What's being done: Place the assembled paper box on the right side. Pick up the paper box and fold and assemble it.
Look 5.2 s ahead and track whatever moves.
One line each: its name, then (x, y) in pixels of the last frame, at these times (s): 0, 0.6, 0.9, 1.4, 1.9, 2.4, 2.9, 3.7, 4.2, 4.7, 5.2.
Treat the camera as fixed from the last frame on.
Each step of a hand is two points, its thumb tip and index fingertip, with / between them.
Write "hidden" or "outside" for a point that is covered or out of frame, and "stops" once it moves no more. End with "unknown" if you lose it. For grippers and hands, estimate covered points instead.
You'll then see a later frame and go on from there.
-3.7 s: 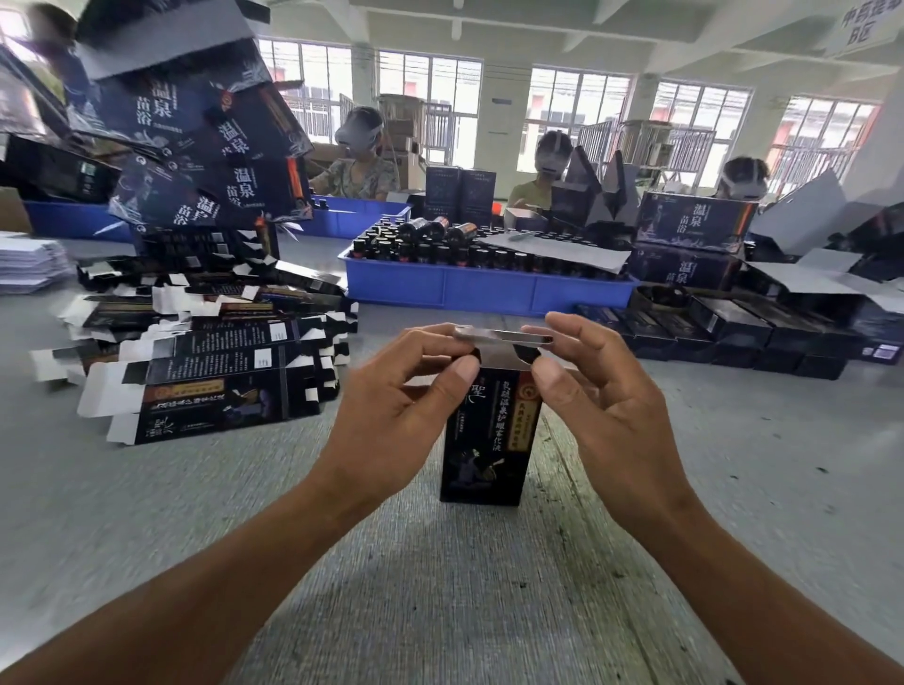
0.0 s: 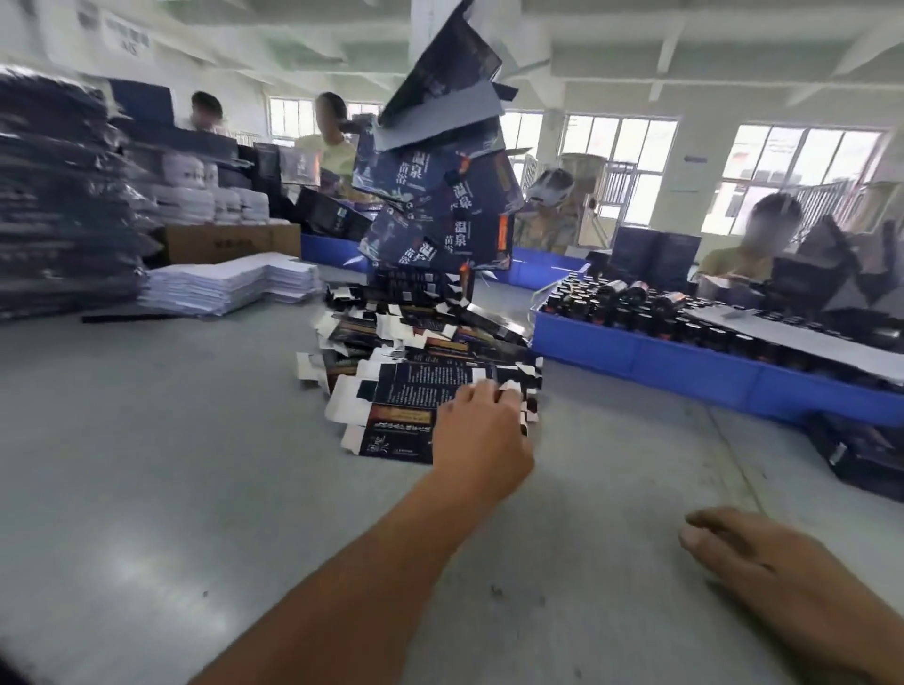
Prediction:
black printed paper box: (428, 411) (427, 412) (487, 454) (547, 508) (617, 521) (707, 546) (695, 514) (745, 508) (739, 499) (722, 491) (729, 493)
left hand: (515, 428)/(514, 385) (489, 453)/(475, 377) (584, 502)/(554, 443) (656, 576)/(607, 478) (718, 597)/(692, 448) (749, 684)/(734, 469) (750, 609)/(703, 443) (761, 577)/(769, 478) (749, 571)/(749, 479) (711, 548)/(733, 476) (717, 553)/(744, 489)
right hand: (700, 398)/(698, 395) (692, 570)/(682, 534) (696, 564)/(684, 535) (702, 565)/(684, 534) (755, 511)/(733, 511) (779, 514)/(772, 528) (778, 509)/(796, 513) (791, 509)/(799, 448) (790, 514)/(795, 462) (764, 539)/(763, 448) (752, 533)/(778, 454)

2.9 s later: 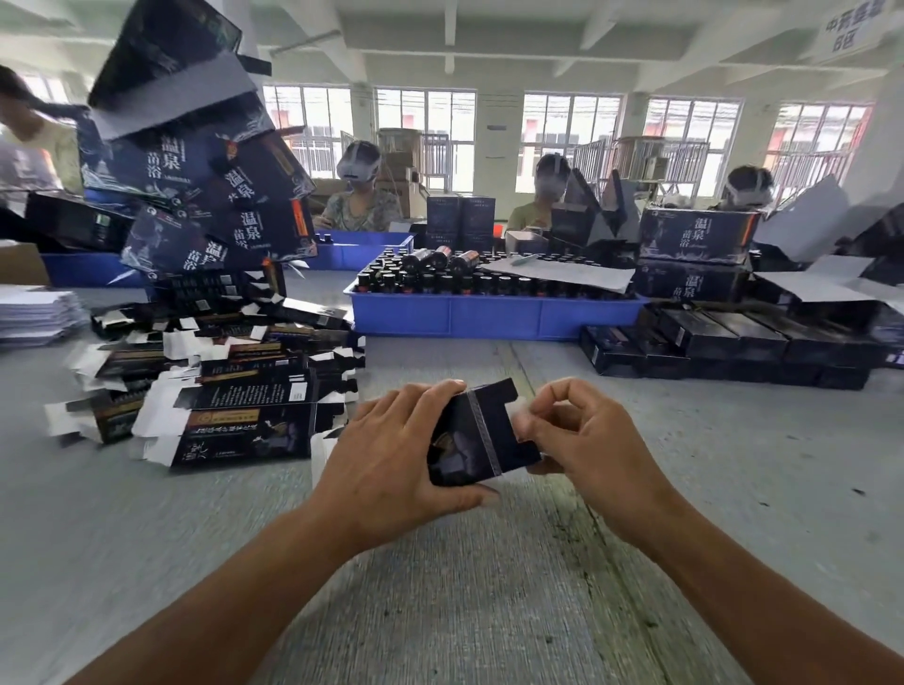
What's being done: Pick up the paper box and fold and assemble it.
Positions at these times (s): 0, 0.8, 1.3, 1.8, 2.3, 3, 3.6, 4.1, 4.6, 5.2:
black printed paper box: (438, 442) (461, 425) (457, 420) (449, 416) (457, 416) (463, 419) (474, 430) (475, 429) (472, 387) (484, 443)
left hand: (501, 500)/(460, 379) (500, 472)/(500, 393) (494, 471)/(488, 399) (472, 463)/(482, 399) (477, 466)/(489, 407) (490, 472)/(474, 363) (510, 489)/(488, 378) (514, 481)/(487, 374) (452, 383)/(419, 348) (477, 428)/(448, 364)
right hand: (517, 415)/(527, 414) (520, 412)/(514, 363) (520, 416)/(508, 375) (491, 443)/(494, 370) (497, 440)/(505, 372) (503, 419)/(502, 398) (508, 424)/(507, 418) (487, 438)/(500, 382) (514, 416)/(541, 416) (517, 408)/(533, 394)

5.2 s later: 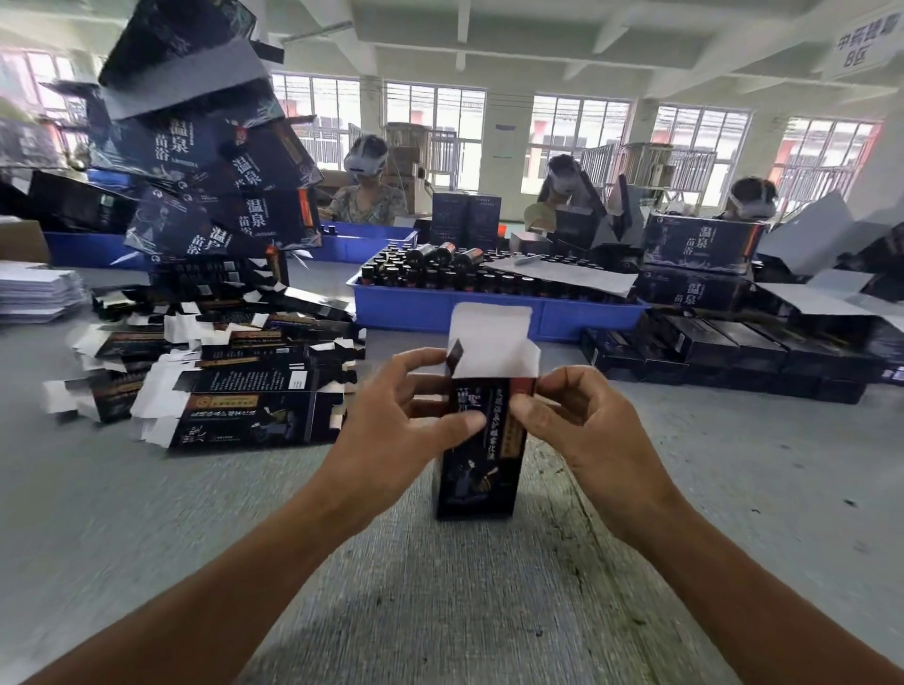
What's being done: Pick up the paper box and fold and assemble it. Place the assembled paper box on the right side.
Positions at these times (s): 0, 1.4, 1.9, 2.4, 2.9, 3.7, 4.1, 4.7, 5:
black printed paper box: (483, 438) (485, 443) (486, 447) (490, 441) (475, 412) (652, 323) (647, 327) hidden hidden
left hand: (476, 422)/(450, 358) (464, 392)/(470, 375) (457, 376)/(461, 334) (473, 410)/(471, 364) (445, 388)/(426, 342) unknown
right hand: (518, 404)/(533, 392) (541, 377)/(526, 357) (538, 387)/(523, 366) (522, 402)/(519, 363) (461, 482)/(474, 414) (647, 322)/(657, 322) (620, 327)/(646, 313) (480, 419)/(492, 447) (481, 448)/(476, 441)

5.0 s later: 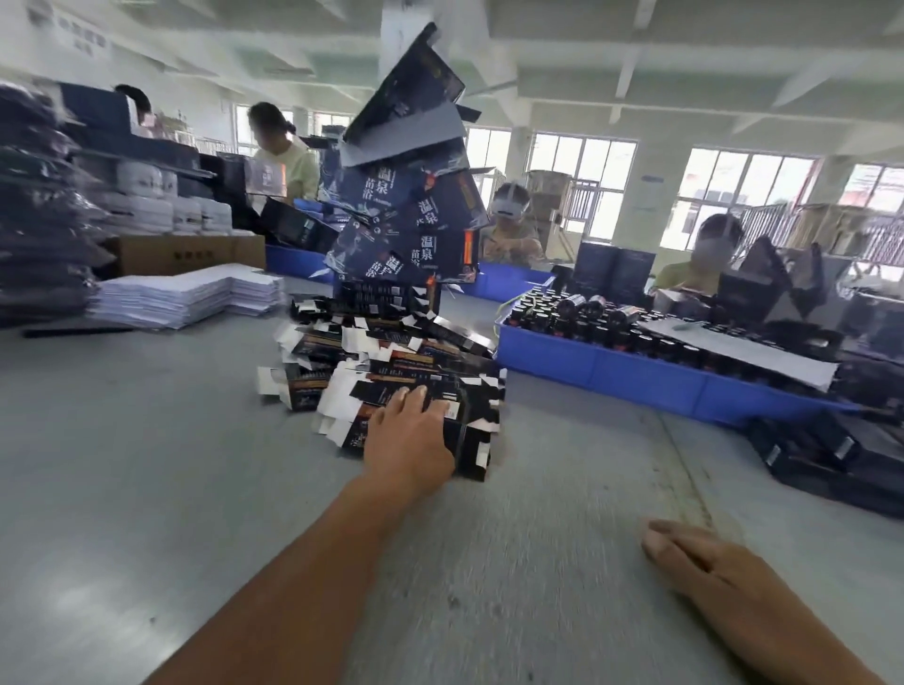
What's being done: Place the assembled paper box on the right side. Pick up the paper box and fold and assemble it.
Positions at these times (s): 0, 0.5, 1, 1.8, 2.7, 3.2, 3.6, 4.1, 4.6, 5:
black printed paper box: (403, 421) (410, 434) (520, 532) (554, 514) (609, 504) (611, 504) (609, 491) (605, 488) stops
left hand: (442, 443)/(441, 393) (460, 456)/(460, 429) (602, 570)/(573, 491) (660, 602)/(635, 450) (679, 580)/(702, 490) (657, 575)/(677, 490) (638, 556)/(661, 492) (635, 556)/(672, 490) (641, 555)/(672, 500) (635, 552)/(663, 485)
right hand: (644, 535)/(633, 523) (654, 545)/(630, 524) (659, 534)/(639, 521) (707, 506)/(694, 494) (707, 519)/(699, 470) (704, 514)/(701, 462) (704, 512)/(710, 458) (692, 518)/(684, 467) (678, 532)/(690, 476) (685, 535)/(676, 488)

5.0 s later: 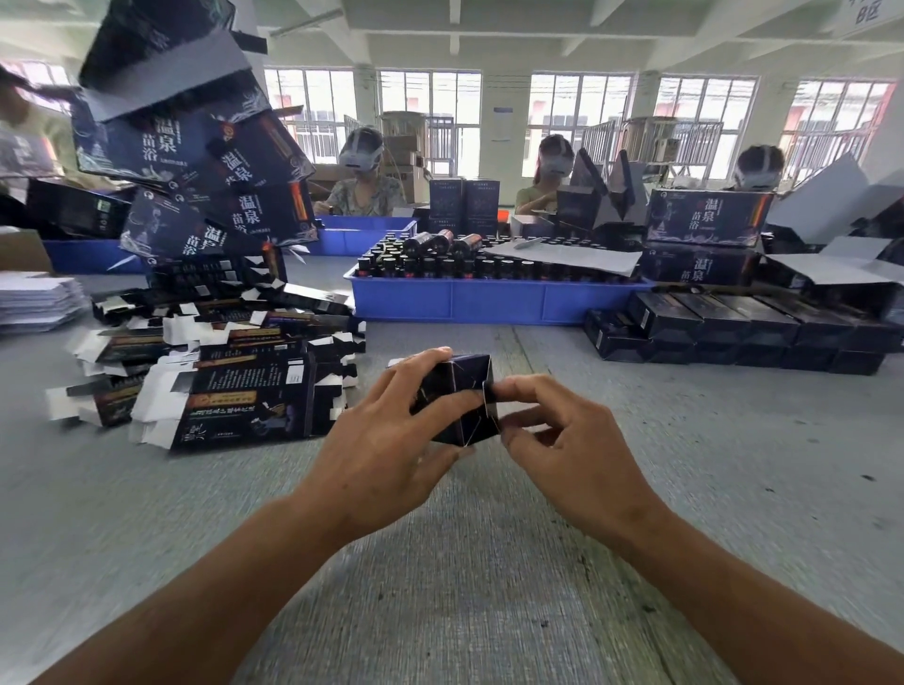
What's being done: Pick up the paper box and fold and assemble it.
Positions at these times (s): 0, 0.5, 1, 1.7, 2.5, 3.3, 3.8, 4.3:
black printed paper box: (449, 401) (466, 412) (473, 414) (455, 390) (483, 421) (483, 431) stops
left hand: (462, 454)/(474, 388) (482, 465)/(472, 360) (488, 468)/(478, 360) (484, 459)/(494, 360) (470, 412)/(435, 340) (453, 389)/(465, 365) (457, 390)/(464, 362) (456, 382)/(449, 365)
right hand: (500, 426)/(486, 388) (499, 408)/(498, 393) (502, 406)/(504, 398) (498, 401)/(517, 345) (511, 399)/(521, 361) (537, 368)/(501, 345) (539, 362)/(530, 327) (536, 370)/(525, 347)

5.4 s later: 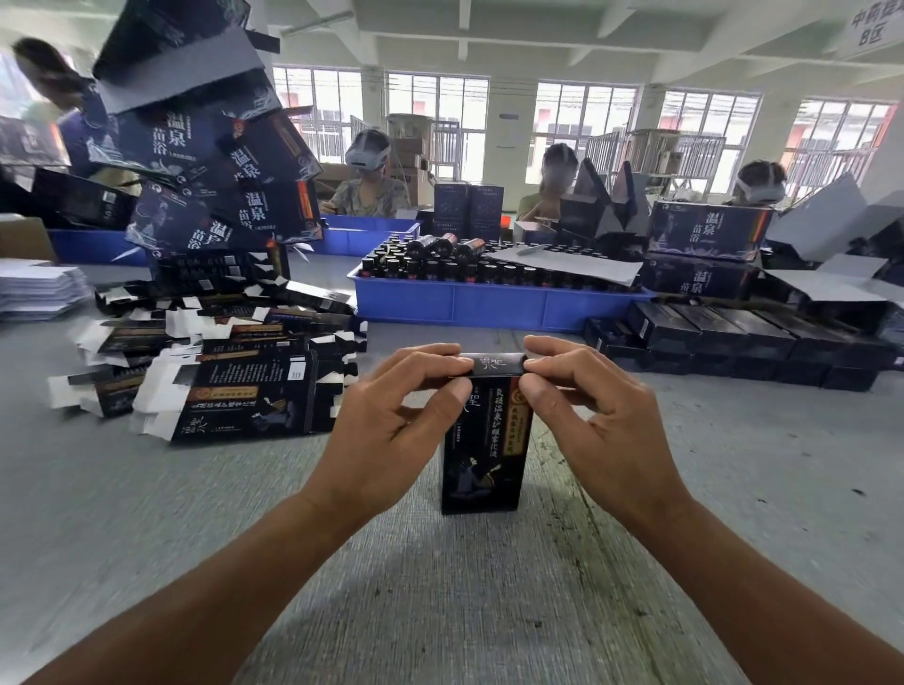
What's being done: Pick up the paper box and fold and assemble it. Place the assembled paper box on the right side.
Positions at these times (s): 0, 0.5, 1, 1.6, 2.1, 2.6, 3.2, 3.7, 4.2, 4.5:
black printed paper box: (486, 435) (462, 396) (560, 330) (621, 322) hidden hidden hidden (616, 321) stops
black printed paper box: (243, 393) (243, 393) (243, 393) (243, 393) (243, 393) (252, 391) (258, 393) (387, 477) (386, 465) (402, 448)
left hand: (459, 386)/(473, 365) (440, 392)/(412, 334) (491, 462)/(483, 398) (494, 498)/(491, 478) (457, 454)/(460, 421) (293, 412)/(279, 360) (309, 420)/(302, 366) (479, 492)/(445, 454) (482, 506)/(450, 394) (489, 493)/(464, 371)
right hand: (532, 378)/(523, 371) (441, 490)/(462, 402) (556, 357)/(566, 327) (606, 329)/(626, 313) (498, 410)/(502, 399) (472, 457)/(476, 456) (474, 464)/(475, 457) (499, 447)/(481, 437) (506, 431)/(494, 413) (514, 418)/(506, 409)

